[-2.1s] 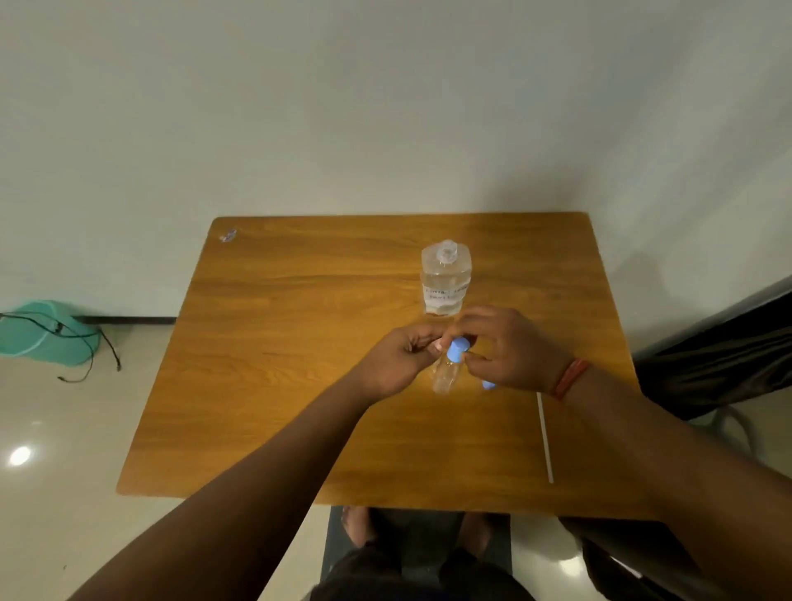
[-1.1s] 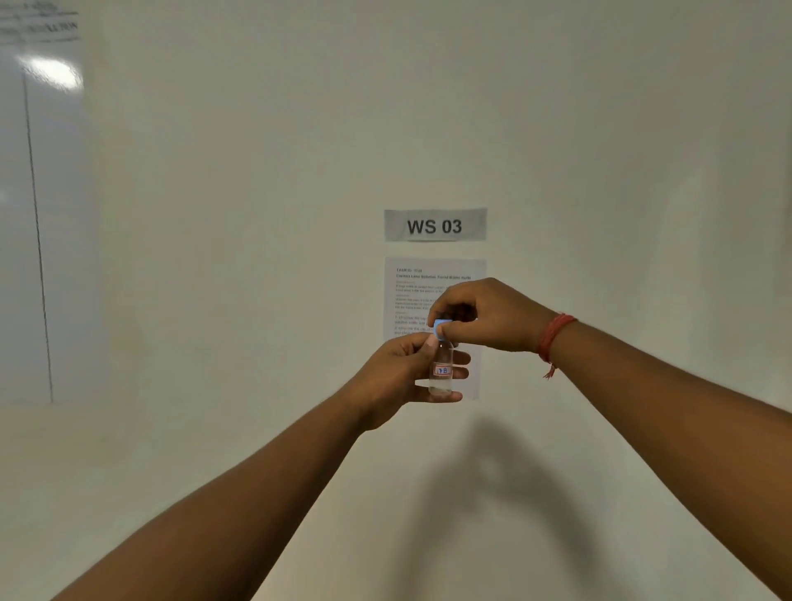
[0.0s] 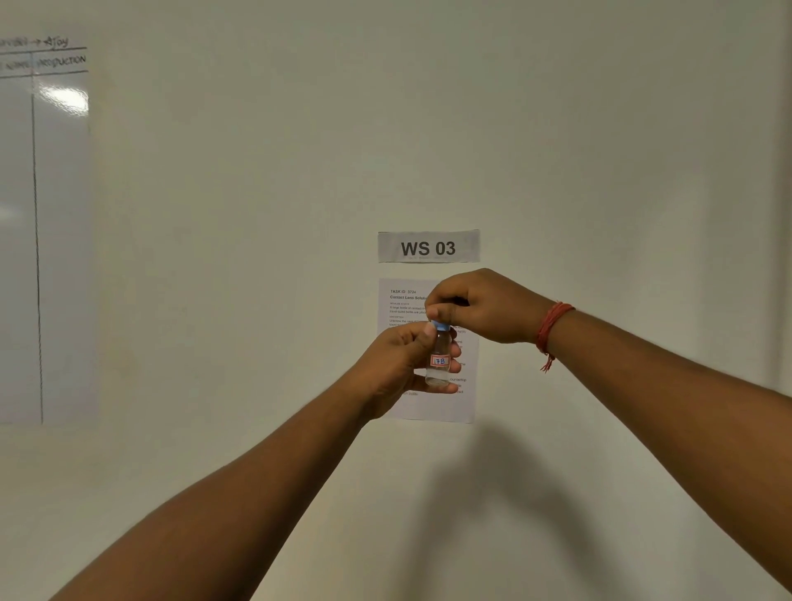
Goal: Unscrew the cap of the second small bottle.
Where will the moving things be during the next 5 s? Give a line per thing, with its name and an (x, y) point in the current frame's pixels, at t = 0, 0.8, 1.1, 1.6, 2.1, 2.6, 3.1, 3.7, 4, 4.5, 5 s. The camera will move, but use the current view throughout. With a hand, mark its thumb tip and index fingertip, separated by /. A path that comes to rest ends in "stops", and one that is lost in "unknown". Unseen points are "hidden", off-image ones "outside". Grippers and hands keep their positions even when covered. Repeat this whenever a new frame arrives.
small clear bottle: (439, 359) (429, 364) (427, 366) (425, 364) (425, 367) (426, 372) (424, 366) stops
small blue cap: (442, 322) (432, 328) (430, 330) (427, 327) (428, 331) (430, 336) (426, 330) stops
left hand: (438, 321)/(457, 339) (430, 329)/(446, 343) (425, 332)/(442, 347) (425, 328)/(441, 343) (425, 333)/(441, 349) (426, 338)/(441, 355) (421, 332)/(438, 348) stops
right hand: (430, 306)/(429, 320) (425, 313)/(424, 317) (418, 315)/(423, 321) (416, 314)/(416, 313) (422, 319)/(422, 319) (414, 322)/(425, 323) (407, 314)/(423, 319) (404, 315)/(419, 320) (412, 319)/(414, 323) (408, 318)/(413, 322) (405, 319)/(414, 324)

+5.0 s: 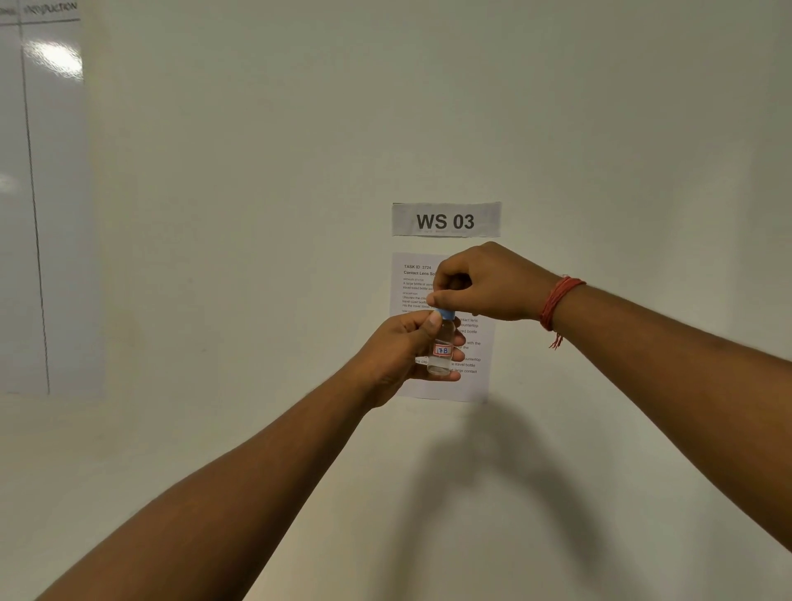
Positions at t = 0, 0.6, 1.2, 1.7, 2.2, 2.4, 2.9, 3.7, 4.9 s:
small clear bottle: (442, 347) (442, 347) (445, 349) (447, 355) (448, 355) (446, 361) (449, 479) outside outside
small blue cap: (445, 310) (445, 308) (447, 310) (450, 314) (450, 312) (455, 314) (469, 451) outside outside
left hand: (440, 311)/(457, 327) (440, 312)/(457, 328) (443, 314)/(461, 332) (444, 321)/(462, 337) (445, 323)/(462, 339) (445, 330)/(463, 342) (445, 455)/(462, 454) outside outside
right hand: (428, 294)/(437, 300) (432, 293)/(438, 296) (447, 302)/(436, 298) (447, 304)/(437, 297) (457, 305)/(442, 304) (462, 306)/(450, 305) (476, 446)/(467, 441) outside outside

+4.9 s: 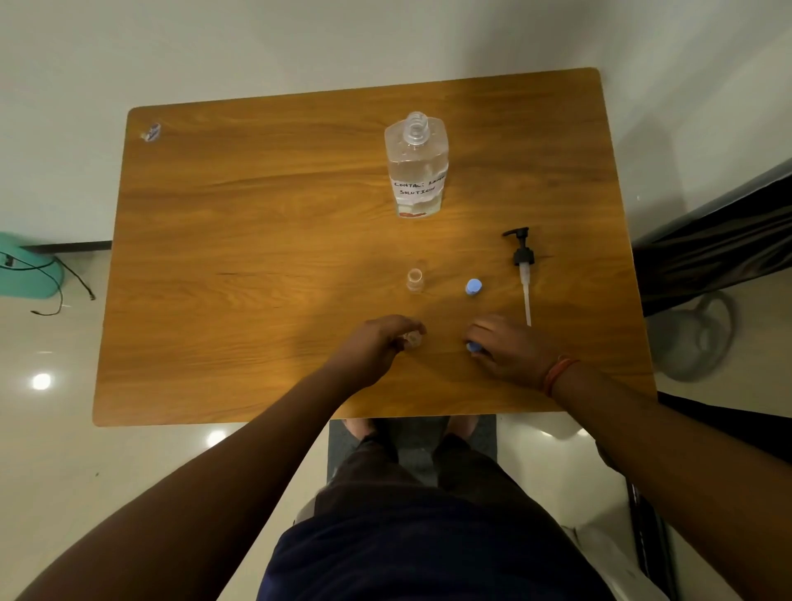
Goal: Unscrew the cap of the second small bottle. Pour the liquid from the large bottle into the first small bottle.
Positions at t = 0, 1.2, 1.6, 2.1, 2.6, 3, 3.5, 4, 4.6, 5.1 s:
small clear bottle: (416, 280) (416, 280) (416, 280) (410, 262) (414, 258) (401, 236) outside hidden hidden hidden
large clear contact solution bottle: (417, 167) (417, 167) (417, 167) (417, 166) (417, 163) (439, 150) outside hidden hidden hidden
left hand: (400, 344)/(421, 328) (383, 308)/(381, 273) (412, 294)/(413, 251) (412, 278)/(423, 257) (416, 276)/(423, 258) (404, 250)/(405, 237) (376, 5)/(387, 4) unknown
right hand: (471, 348)/(467, 344) (472, 267)/(478, 238) (432, 192)/(454, 120) (419, 185)/(425, 119) (415, 179)/(428, 124) (438, 153)/(441, 88) outside unknown

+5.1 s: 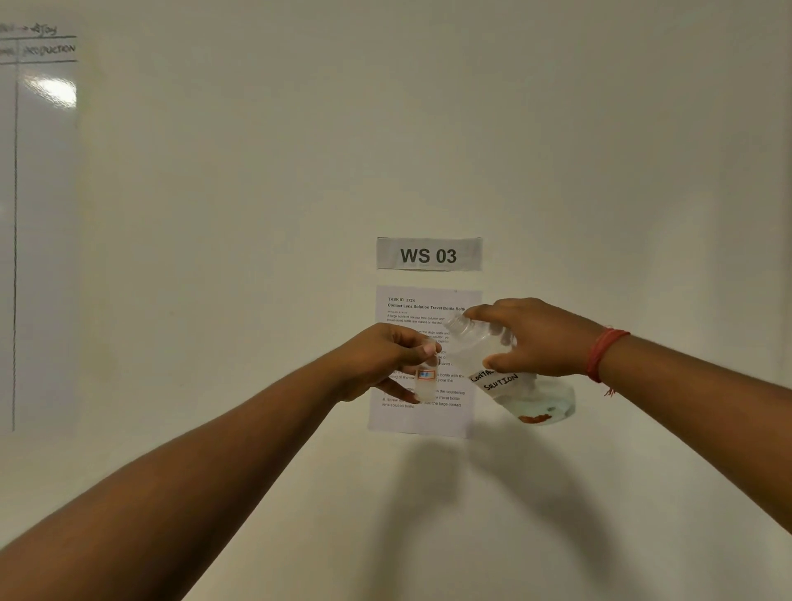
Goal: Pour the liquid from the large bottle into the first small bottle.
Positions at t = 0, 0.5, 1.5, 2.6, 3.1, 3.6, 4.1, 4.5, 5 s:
small clear bottle: (427, 373) (426, 376) (424, 384) (426, 383) (424, 386) (425, 388) (425, 389) (424, 392) (424, 396)
large clear contact solution bottle: (510, 372) (501, 363) (496, 354) (494, 354) (491, 347) stops
left hand: (434, 350)/(439, 361) (434, 353)/(438, 363) (430, 361)/(436, 365) (432, 360)/(437, 364) (430, 363)/(435, 368) (430, 366)/(435, 370) (430, 366)/(434, 371) (429, 369)/(434, 375) (429, 373)/(434, 378)
right hand: (482, 357)/(461, 305) (471, 355)/(442, 307) (474, 355)/(438, 312) (474, 355)/(439, 312) (474, 356)/(435, 315) (475, 357)/(435, 320) (475, 355)/(434, 321) (475, 358)/(432, 325) (475, 359)/(431, 328)

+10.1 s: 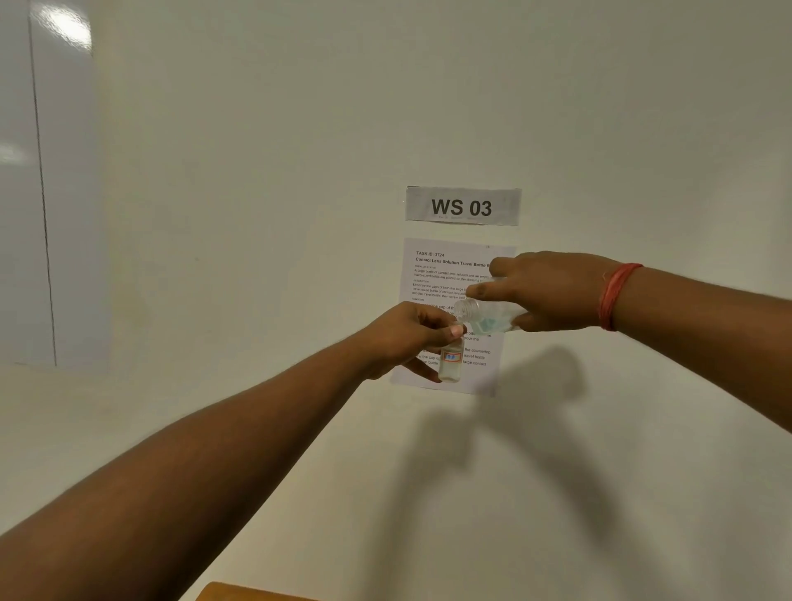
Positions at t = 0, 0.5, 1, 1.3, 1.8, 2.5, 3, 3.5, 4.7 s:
small clear bottle: (452, 354) (451, 356) (451, 354) (451, 356) (453, 357) (457, 361) (455, 363) (455, 365) (464, 379)
large clear contact solution bottle: (520, 307) (520, 308) (521, 306) (521, 308) (523, 308) (527, 313) (525, 315) (524, 317) (533, 348)
left hand: (457, 330)/(462, 337) (456, 332)/(461, 338) (457, 331)/(462, 335) (457, 332)/(461, 338) (458, 334)/(462, 339) (461, 336)/(466, 342) (461, 338)/(465, 346) (460, 339)/(464, 346) (468, 354)/(473, 358)
right hand: (509, 320)/(462, 286) (508, 322)/(460, 286) (508, 321)/(460, 285) (509, 322)/(461, 285) (512, 323)/(463, 286) (515, 328)/(466, 291) (513, 328)/(465, 294) (510, 330)/(462, 294) (517, 354)/(477, 309)

